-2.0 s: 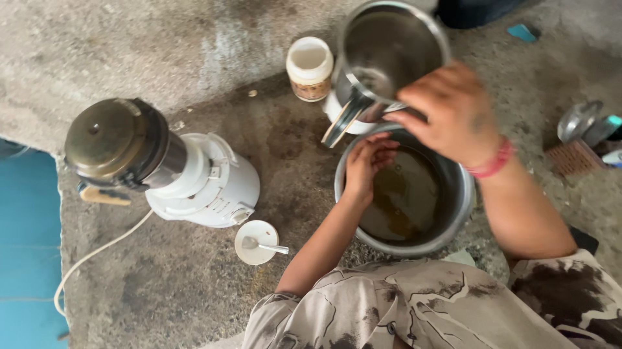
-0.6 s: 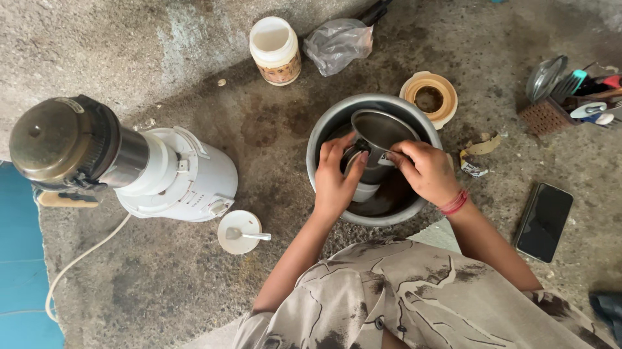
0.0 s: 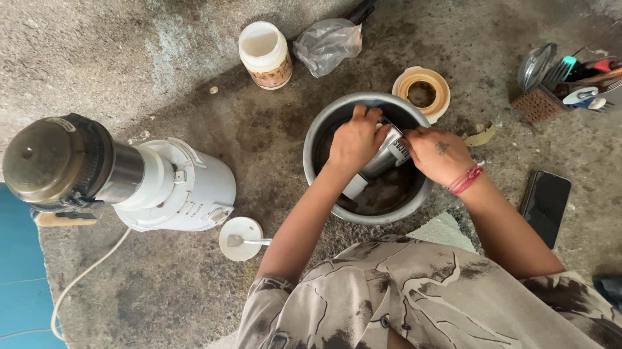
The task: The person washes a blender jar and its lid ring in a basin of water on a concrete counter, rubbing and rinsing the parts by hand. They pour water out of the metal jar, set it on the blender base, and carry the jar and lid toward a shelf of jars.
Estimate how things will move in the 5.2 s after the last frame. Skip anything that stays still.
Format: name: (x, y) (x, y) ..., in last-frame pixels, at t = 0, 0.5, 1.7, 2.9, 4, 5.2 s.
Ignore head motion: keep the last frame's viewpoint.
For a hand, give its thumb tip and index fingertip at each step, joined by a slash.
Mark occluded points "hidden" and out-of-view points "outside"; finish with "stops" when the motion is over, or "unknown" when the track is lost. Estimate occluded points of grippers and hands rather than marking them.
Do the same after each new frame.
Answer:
left hand: (389, 127)/(377, 114) (377, 124)/(373, 110) (366, 131)/(363, 127) (363, 133)/(363, 129) (376, 134)/(358, 109) (383, 122)/(388, 106)
right hand: (405, 143)/(414, 144) (395, 140)/(397, 136) (378, 152)/(378, 154) (381, 171)/(381, 166) (377, 160)/(373, 153) (365, 151)/(356, 149)

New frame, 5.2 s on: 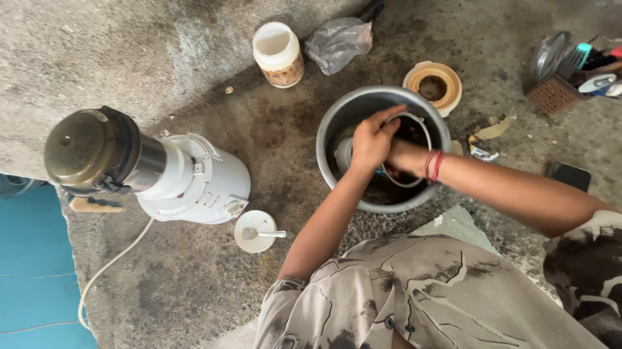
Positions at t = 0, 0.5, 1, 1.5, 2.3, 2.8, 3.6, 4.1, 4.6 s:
left hand: (396, 121)/(401, 106) (389, 120)/(399, 108) (381, 115)/(390, 105) (371, 118)/(381, 111) (390, 127)/(398, 116) (389, 127)/(396, 115) (386, 120)/(394, 107) (378, 120)/(387, 114) (387, 119)/(395, 108)
right hand: (378, 152)/(369, 150) (401, 149)/(396, 147) (385, 164)/(373, 153) (415, 138)/(387, 137) (386, 170)/(384, 173) (390, 164)/(390, 164) (415, 148)/(423, 145) (390, 144)/(390, 150) (384, 174)/(388, 170)

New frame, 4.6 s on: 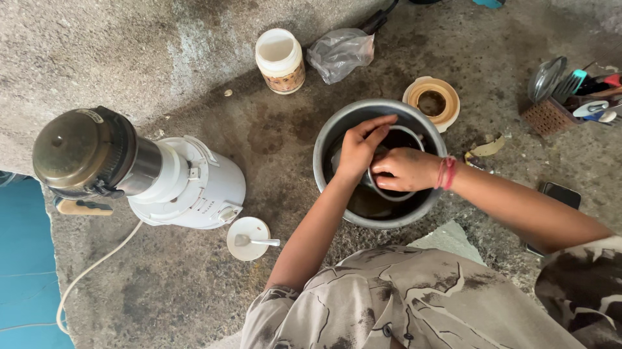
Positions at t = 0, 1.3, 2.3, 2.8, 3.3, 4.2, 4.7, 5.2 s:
steel blender jar with white base: (387, 163) (388, 165) (388, 172) (386, 178) (385, 167) (394, 175) (377, 153) (377, 152)
left hand: (386, 128)/(393, 118) (384, 129)/(390, 122) (385, 136)/(394, 129) (383, 141)/(391, 134) (368, 134)/(379, 128) (383, 142)/(393, 137) (347, 130)/(356, 127) (332, 134)/(338, 120)
right hand: (380, 182)/(384, 179) (408, 168)/(403, 164) (387, 175)/(384, 170) (389, 175)/(390, 174) (383, 175)/(384, 174) (385, 197)/(383, 195) (370, 188)/(375, 171) (386, 179)/(389, 164)

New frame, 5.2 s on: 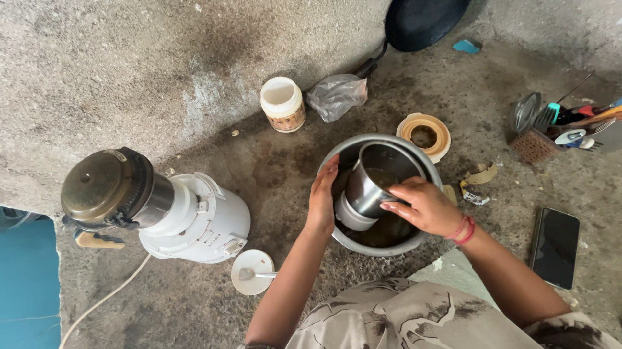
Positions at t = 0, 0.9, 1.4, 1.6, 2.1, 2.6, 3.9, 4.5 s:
steel blender jar with white base: (374, 184) (389, 172) (392, 161) (384, 163) (357, 163) (340, 156) (354, 167) (357, 168)
left hand: (332, 169)/(336, 156) (323, 164)/(335, 152) (321, 157)/(340, 155) (324, 163)/(345, 163) (306, 174)/(310, 169) (293, 180)/(300, 173) (301, 181)/(308, 177) (305, 179)/(312, 177)
right hand: (385, 209)/(387, 195) (440, 158)/(426, 151) (419, 157)/(406, 149) (402, 150)/(387, 145) (366, 191)/(364, 191) (404, 164)/(414, 161) (392, 149)/(399, 128) (399, 156)/(398, 134)

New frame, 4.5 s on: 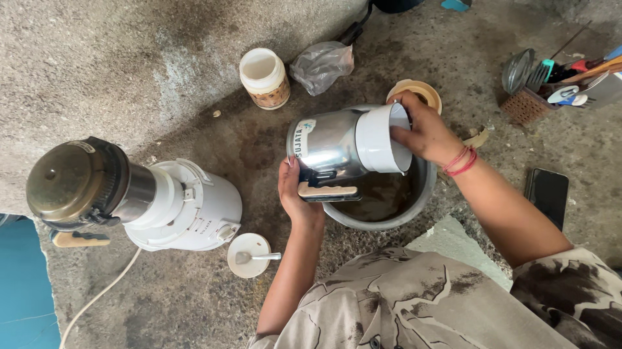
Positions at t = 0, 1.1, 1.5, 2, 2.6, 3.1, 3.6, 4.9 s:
left hand: (291, 161)/(298, 158) (290, 158)/(296, 156) (295, 161)/(302, 159) (287, 159)/(295, 158) (293, 150)/(303, 148) (291, 142)/(299, 141) (284, 144)/(292, 141) (339, 155)/(337, 150)
right hand: (390, 130)/(388, 107) (402, 156)/(402, 130) (412, 150)/(410, 139) (408, 138)/(419, 122) (402, 150)/(400, 124) (400, 159)/(391, 135) (399, 158)/(385, 144) (399, 175)/(397, 167)

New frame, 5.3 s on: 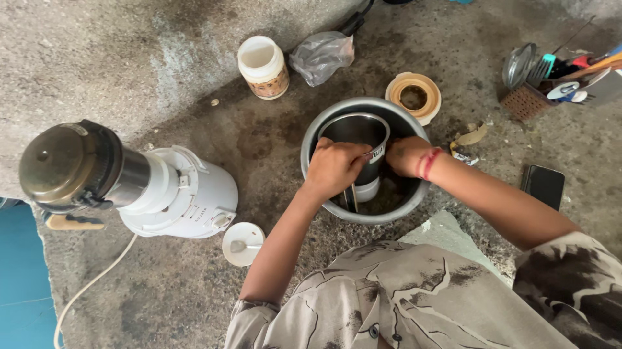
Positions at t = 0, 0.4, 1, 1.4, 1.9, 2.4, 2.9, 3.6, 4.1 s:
steel blender jar with white base: (358, 157) (358, 166) (356, 162) (360, 163) (359, 158) (371, 152) stops
left hand: (365, 156)/(367, 149) (361, 138)/(359, 138) (362, 132)/(364, 125) (370, 134)/(366, 130) (354, 157)/(362, 151) (354, 172)/(338, 131) (358, 182)/(342, 121) (360, 182)/(343, 126) (360, 185)/(341, 128)
right hand: (396, 164)/(398, 162) (391, 166)/(390, 164) (385, 146)/(379, 140) (377, 146)/(373, 124) (375, 166)/(380, 153) (378, 188)/(382, 176) (365, 169)/(359, 160) (359, 172)/(363, 158) (368, 176)/(374, 174)

